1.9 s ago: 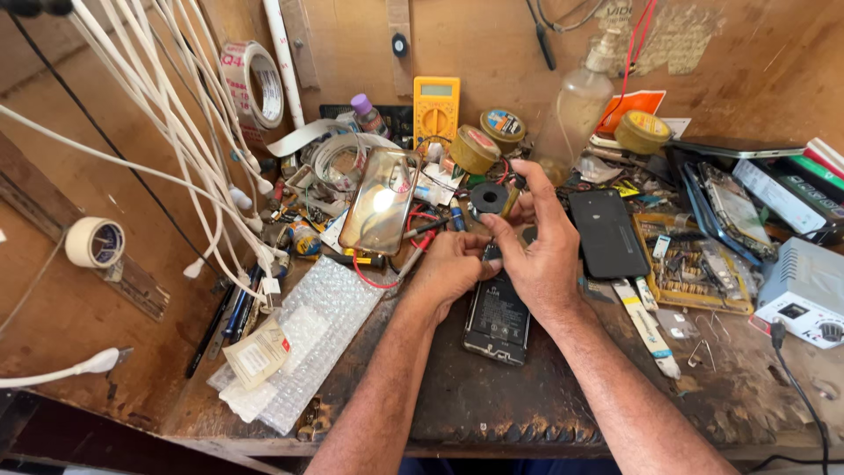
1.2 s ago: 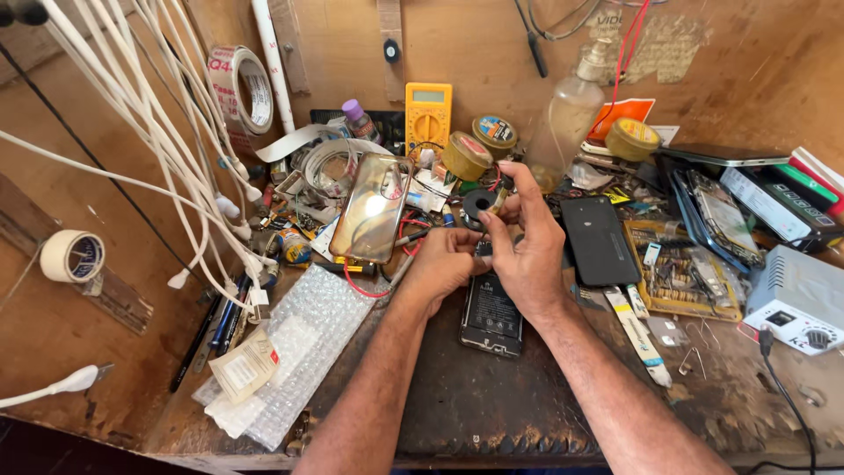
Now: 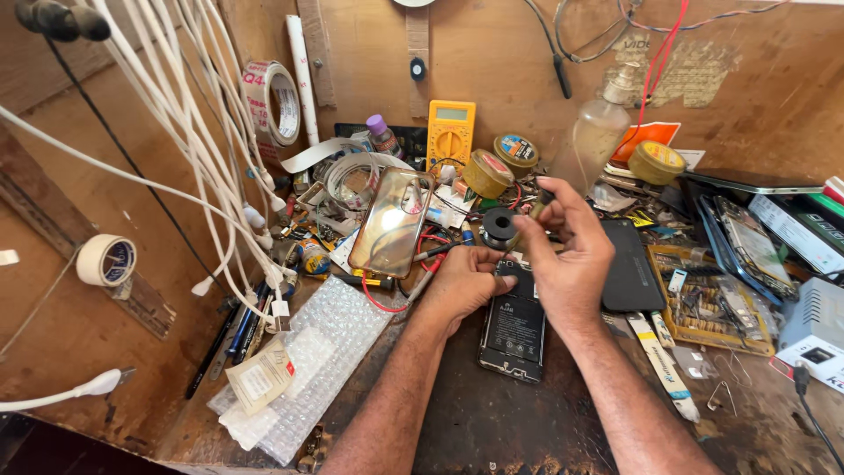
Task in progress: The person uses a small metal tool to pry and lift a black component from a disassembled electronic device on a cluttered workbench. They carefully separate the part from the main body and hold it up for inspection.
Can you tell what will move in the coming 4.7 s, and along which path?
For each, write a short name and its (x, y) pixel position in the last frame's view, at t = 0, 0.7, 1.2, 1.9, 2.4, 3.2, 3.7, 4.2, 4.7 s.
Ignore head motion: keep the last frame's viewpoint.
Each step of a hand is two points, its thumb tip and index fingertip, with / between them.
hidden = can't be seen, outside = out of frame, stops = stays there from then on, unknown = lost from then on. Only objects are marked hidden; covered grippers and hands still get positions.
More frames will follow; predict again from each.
small brass screwdriver with black cap: (529, 219) (526, 215) (534, 215) (519, 244) (500, 247) (496, 248) (513, 244) (554, 202) (537, 225)
right hand: (520, 217)/(542, 174) (511, 226)/(537, 179) (531, 223)/(559, 166) (509, 258)/(511, 251) (502, 262)/(496, 244) (513, 262)/(517, 253) (504, 259)/(511, 255) (547, 219)/(541, 199) (531, 227)/(574, 179)

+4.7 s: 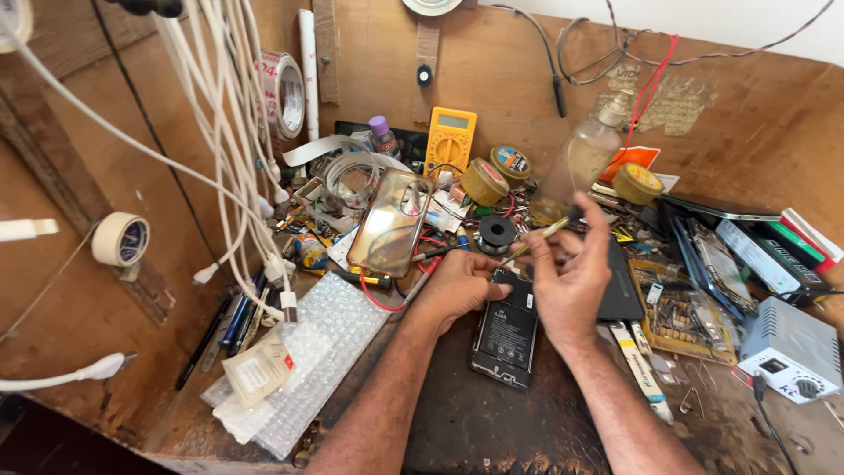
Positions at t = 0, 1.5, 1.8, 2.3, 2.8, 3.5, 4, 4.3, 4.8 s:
small brass screwdriver with black cap: (541, 236) (532, 231) (531, 230) (526, 230) (526, 229) (531, 231) (529, 229) (532, 227) (539, 217)
left hand: (510, 294)/(513, 277) (511, 295)/(512, 277) (511, 296)/(514, 278) (511, 297)/(512, 280) (508, 299)/(509, 282) (510, 328)/(516, 278) stops
right hand: (535, 238)/(579, 197) (525, 239)/(545, 195) (520, 231)/(542, 189) (526, 238)/(545, 194) (508, 236)/(536, 195) (519, 241)/(542, 192) (524, 235)/(542, 188) (527, 232)/(542, 185) (535, 234)/(544, 188)

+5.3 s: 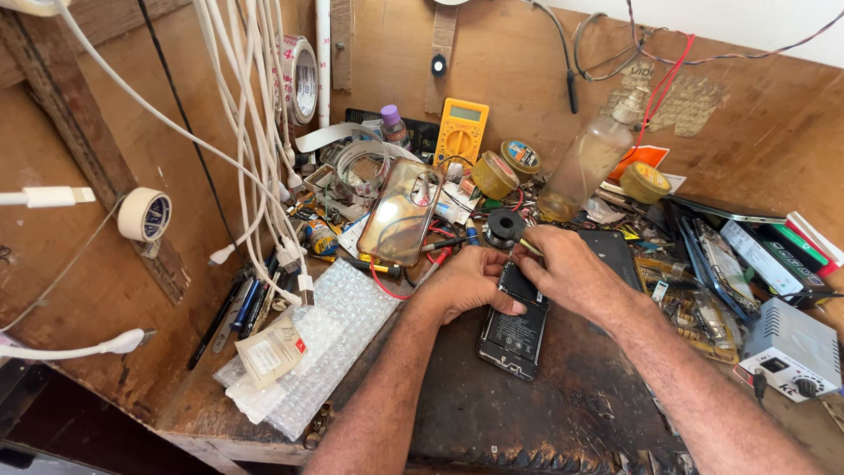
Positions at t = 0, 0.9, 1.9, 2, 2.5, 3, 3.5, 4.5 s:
small brass screwdriver with black cap: (530, 247) (512, 246) (531, 244) (531, 248) (523, 250) (510, 245) (566, 263) (592, 272)
left hand: (516, 315)/(527, 270) (515, 316)/(527, 274) (516, 314)/(528, 274) (515, 314)/(528, 276) (516, 316)/(526, 276) (514, 316)/(528, 273) (515, 311)/(523, 268) (520, 296)/(522, 262)
right hand: (522, 258)/(524, 249) (518, 259)/(519, 252) (515, 250)/(524, 256) (511, 254)/(517, 249) (511, 257)/(510, 247) (519, 261)/(527, 256) (553, 269)/(567, 266) (578, 278)/(584, 292)

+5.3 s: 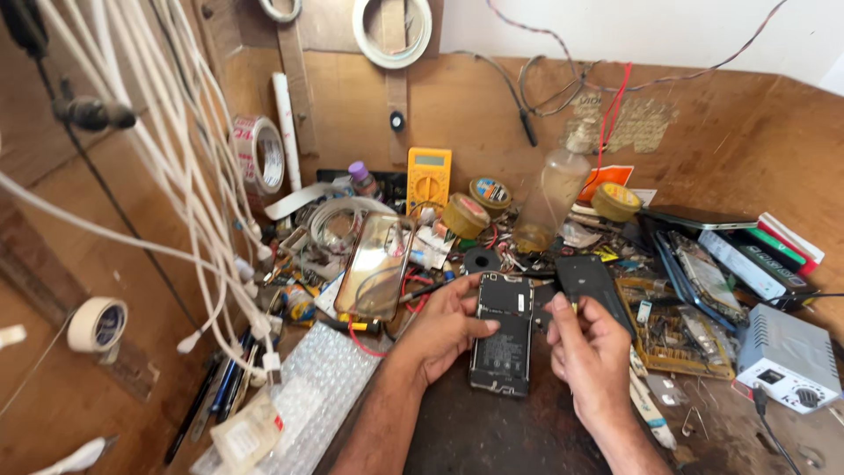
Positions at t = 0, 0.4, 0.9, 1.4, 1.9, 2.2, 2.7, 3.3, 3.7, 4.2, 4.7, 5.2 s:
opened black smartphone with exposed battery: (504, 332) (507, 328) (500, 332) (497, 339) stops
small brass screwdriver with black cap: (574, 307) (569, 305) (578, 302) (517, 268) (508, 272) (507, 274) (498, 276) (497, 276) (496, 274) (495, 277) (498, 282) (504, 271)
right hand: (562, 302)/(549, 314) (554, 304)/(549, 308) (575, 295)/(576, 291) (508, 273)/(542, 229) (501, 279)/(532, 235) (499, 279)/(531, 237) (485, 286)/(510, 242) (487, 291)/(506, 242) (481, 290)/(508, 239) (483, 291)/(507, 239) (485, 296)/(509, 244) (484, 286)/(514, 235)

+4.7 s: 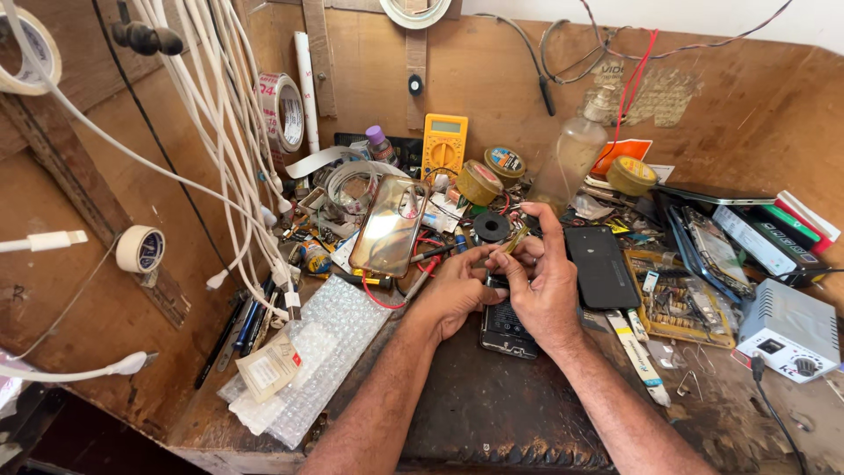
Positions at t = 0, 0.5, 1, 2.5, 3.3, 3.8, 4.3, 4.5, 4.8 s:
small brass screwdriver with black cap: (513, 243) (519, 232) (515, 234) (515, 234) (510, 231) (514, 237) (515, 230) (517, 237) (531, 234)
right hand: (499, 256)/(526, 206) (499, 247)/(532, 196) (501, 246)/(525, 197) (506, 249)/(523, 198) (497, 245)/(518, 202) (512, 238)/(524, 196) (502, 247)/(519, 201) (511, 242)/(529, 197) (532, 237)/(559, 190)

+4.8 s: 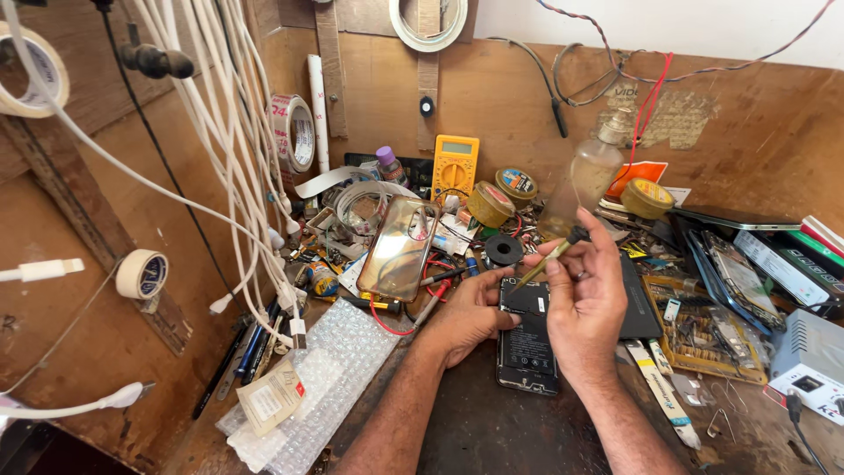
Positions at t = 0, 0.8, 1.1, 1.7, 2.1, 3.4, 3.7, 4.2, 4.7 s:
opened black smartphone with exposed battery: (526, 336) (523, 340) (522, 341) (523, 340) (527, 334) (534, 330) (536, 328) stops
small brass screwdriver with black cap: (549, 257) (520, 289) (512, 290) (507, 285) (582, 302) (633, 305) (610, 299) (611, 305) (610, 307)
left hand: (516, 324)/(520, 271) (512, 324)/(521, 278) (514, 323)/(521, 281) (512, 324)/(520, 283) (514, 322)/(514, 275) (524, 317)/(530, 268) (527, 316)/(533, 263) (529, 316)/(538, 259) (531, 317)/(544, 258)
right hand: (550, 261)/(578, 213) (510, 299)/(511, 288) (505, 299)/(507, 291) (505, 296)/(513, 291) (561, 303)/(571, 302) (620, 303)/(623, 291) (610, 307)/(611, 294) stops

